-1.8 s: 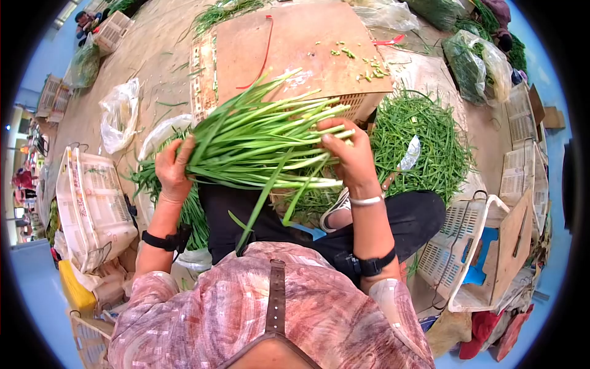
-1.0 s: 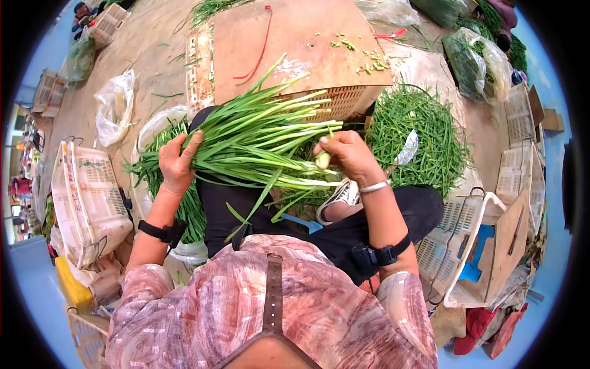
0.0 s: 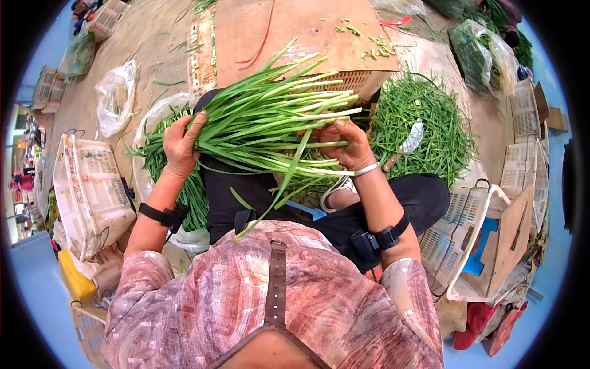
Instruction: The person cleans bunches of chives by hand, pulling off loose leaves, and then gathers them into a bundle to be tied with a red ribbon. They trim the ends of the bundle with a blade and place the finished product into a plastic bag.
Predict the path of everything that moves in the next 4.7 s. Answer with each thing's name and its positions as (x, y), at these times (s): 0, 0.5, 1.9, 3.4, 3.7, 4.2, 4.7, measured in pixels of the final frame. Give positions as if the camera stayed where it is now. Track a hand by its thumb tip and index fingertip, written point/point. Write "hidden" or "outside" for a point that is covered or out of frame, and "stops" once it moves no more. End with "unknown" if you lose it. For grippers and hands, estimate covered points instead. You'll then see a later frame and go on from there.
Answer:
bunch of green chives: (256, 125) (262, 123) (256, 124) (239, 134) (223, 145) (229, 159) (235, 113)
left hand: (195, 134)/(203, 111) (196, 133)/(204, 110) (196, 132)/(200, 109) (189, 133)/(204, 116) (174, 141)/(181, 123) (179, 139)/(189, 121) (187, 80)/(207, 68)
right hand: (342, 121)/(313, 112) (332, 117)/(325, 118) (347, 163)/(339, 160) (261, 62)/(258, 43) (286, 123)/(289, 114) (266, 114)/(272, 111) (311, 163)/(284, 120)

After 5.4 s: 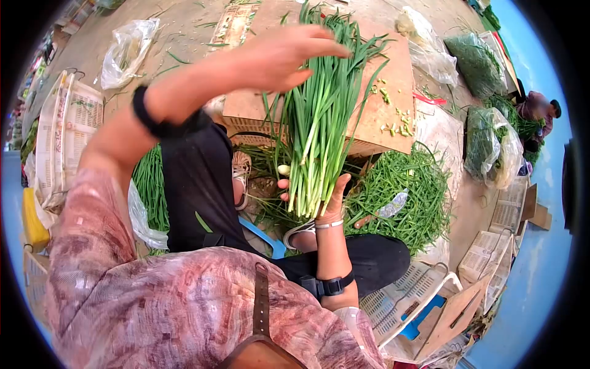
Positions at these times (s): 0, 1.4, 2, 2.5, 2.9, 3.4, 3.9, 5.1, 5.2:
bunch of green chives: (323, 106) (313, 103) (310, 98) (310, 97) (309, 94) (314, 91) (317, 91) (330, 108) (328, 115)
red ribbon: (299, 61) (299, 61) (299, 61) (299, 61) (299, 61) (296, 51) (296, 52) (299, 50) (300, 48)
left hand: (309, 62)/(344, 53) (291, 136)/(326, 142) (301, 136)/(327, 144) (299, 135)/(316, 138) (308, 155)/(329, 147) (322, 161)/(324, 153) (324, 163)/(326, 157) (307, 183)/(306, 171) (299, 188)/(300, 172)
right hand: (355, 173)/(300, 154) (335, 164)/(334, 163) (421, 200)/(418, 194) (325, 143)/(324, 133) (332, 118)/(342, 116) (355, 144)/(361, 127) (345, 146)/(342, 136) (466, 146)/(484, 144) (455, 173)/(468, 169)

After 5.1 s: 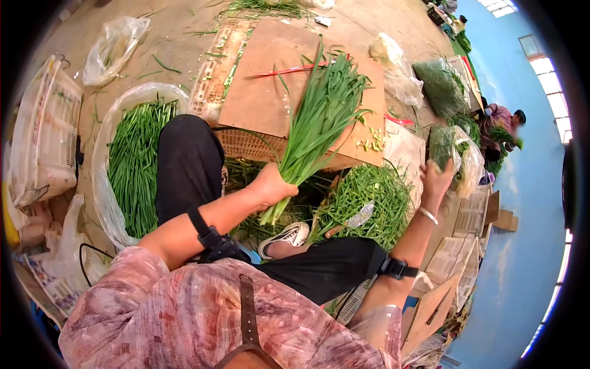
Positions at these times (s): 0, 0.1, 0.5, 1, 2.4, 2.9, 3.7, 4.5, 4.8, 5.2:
bunch of green chives: (318, 125) (319, 130) (461, 173) (446, 208) (404, 65) (409, 67) (392, 89) (347, 75) (337, 69) (343, 78)
red ribbon: (293, 70) (298, 70) hidden hidden hidden hidden (447, 232) (419, 213) (419, 216) (441, 161)
left hand: (296, 190)/(294, 179) (291, 192)/(291, 179) (379, 151)/(391, 139) (438, 165)/(456, 161) (366, 108)/(379, 55) (409, 98)/(392, 66) (360, 132)/(357, 130) (323, 125)/(318, 129) (314, 122)/(307, 125) (331, 129)/(327, 135)
right hand: (430, 157)/(447, 156) (421, 181)/(432, 178) (427, 231)/(426, 224) (417, 261)/(418, 256) (332, 90)/(348, 71) (364, 75)/(373, 65) (402, 94)/(384, 87) (409, 205)/(410, 205) (405, 205)/(407, 206) (429, 171)/(434, 165)

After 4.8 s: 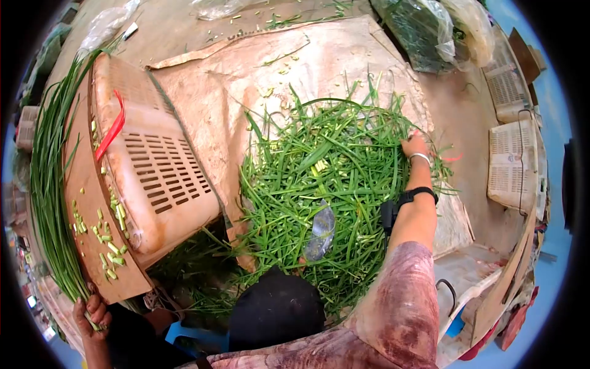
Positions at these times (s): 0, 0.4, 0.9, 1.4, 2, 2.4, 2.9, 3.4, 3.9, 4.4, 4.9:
bunch of green chives: (51, 180) (49, 203) hidden hidden hidden (42, 265) (28, 256) (40, 245) (43, 243) (47, 242) (45, 264)
red ribbon: (437, 152) (396, 50) (19, 224) (39, 204) stops
right hand: (405, 139)/(411, 137) (383, 82)/(385, 56) (40, 283)/(30, 276) (67, 288)/(66, 286) unknown

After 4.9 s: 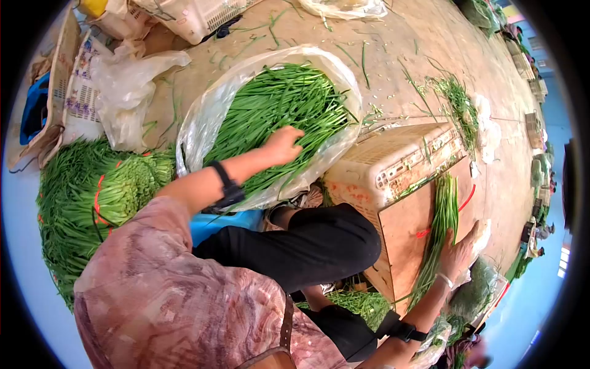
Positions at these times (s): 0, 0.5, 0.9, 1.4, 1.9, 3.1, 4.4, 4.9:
bunch of green chives: hidden hidden hidden (301, 135) (286, 119) (303, 150) stops
left hand: (299, 146)/(300, 130) (318, 156)/(325, 132) (316, 151)/(318, 132) (310, 140)/(320, 129) (286, 124)/(294, 111) (296, 161)/(306, 134) (301, 152)/(298, 145) (266, 143)/(274, 138)
right hand: (455, 226)/(480, 218) (432, 241)/(455, 234) (435, 234)/(450, 223) (432, 217)/(441, 203) (332, 113)/(341, 96) (325, 116)/(337, 102) (331, 121)/(342, 107) (339, 123)/(346, 110)

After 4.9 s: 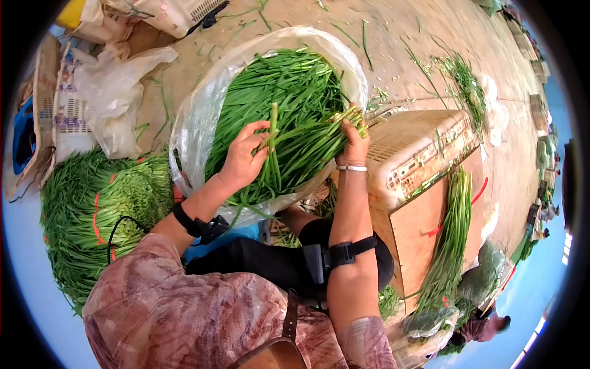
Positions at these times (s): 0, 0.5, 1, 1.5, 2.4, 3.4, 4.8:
bunch of green chives: (302, 152) (307, 158) (302, 164) (269, 185) (384, 365) (386, 352) (371, 340)
left hand: (263, 146)/(271, 140) (306, 146)/(307, 140) (303, 135)/(312, 120) (281, 132)/(293, 135) (332, 154)/(341, 139) (410, 349)/(391, 366) (355, 356)/(357, 353)
right hand: (344, 117)/(351, 101) (322, 118)/(334, 96) (320, 119)/(337, 100) (272, 170)/(287, 140) unknown

